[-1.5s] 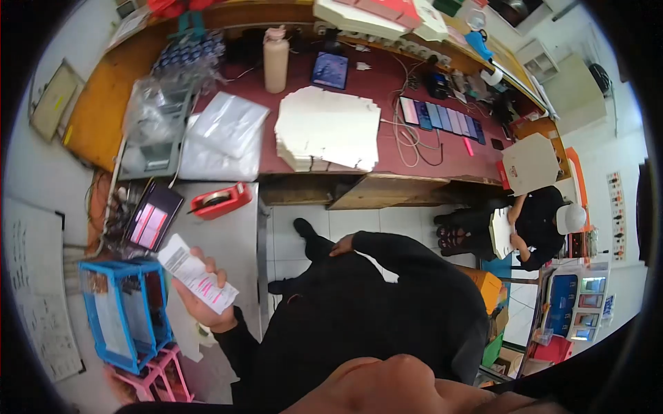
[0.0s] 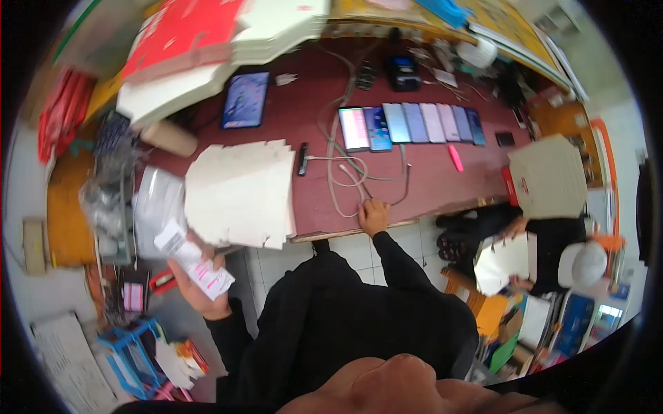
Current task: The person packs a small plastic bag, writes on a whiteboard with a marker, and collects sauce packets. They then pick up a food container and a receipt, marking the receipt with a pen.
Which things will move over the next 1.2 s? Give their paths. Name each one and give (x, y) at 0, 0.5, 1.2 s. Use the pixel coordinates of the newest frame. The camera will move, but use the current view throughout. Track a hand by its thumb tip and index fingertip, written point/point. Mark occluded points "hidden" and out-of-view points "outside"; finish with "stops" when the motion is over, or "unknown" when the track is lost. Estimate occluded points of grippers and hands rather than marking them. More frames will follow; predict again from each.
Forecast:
white paper receipt with pink marks: (194, 261) (140, 355) (143, 408)
left hand: (170, 260)/(179, 229) (129, 358)/(123, 337) outside/(128, 403)
right hand: (361, 206)/(365, 208) (194, 304)/(198, 297) (155, 406)/(158, 405)

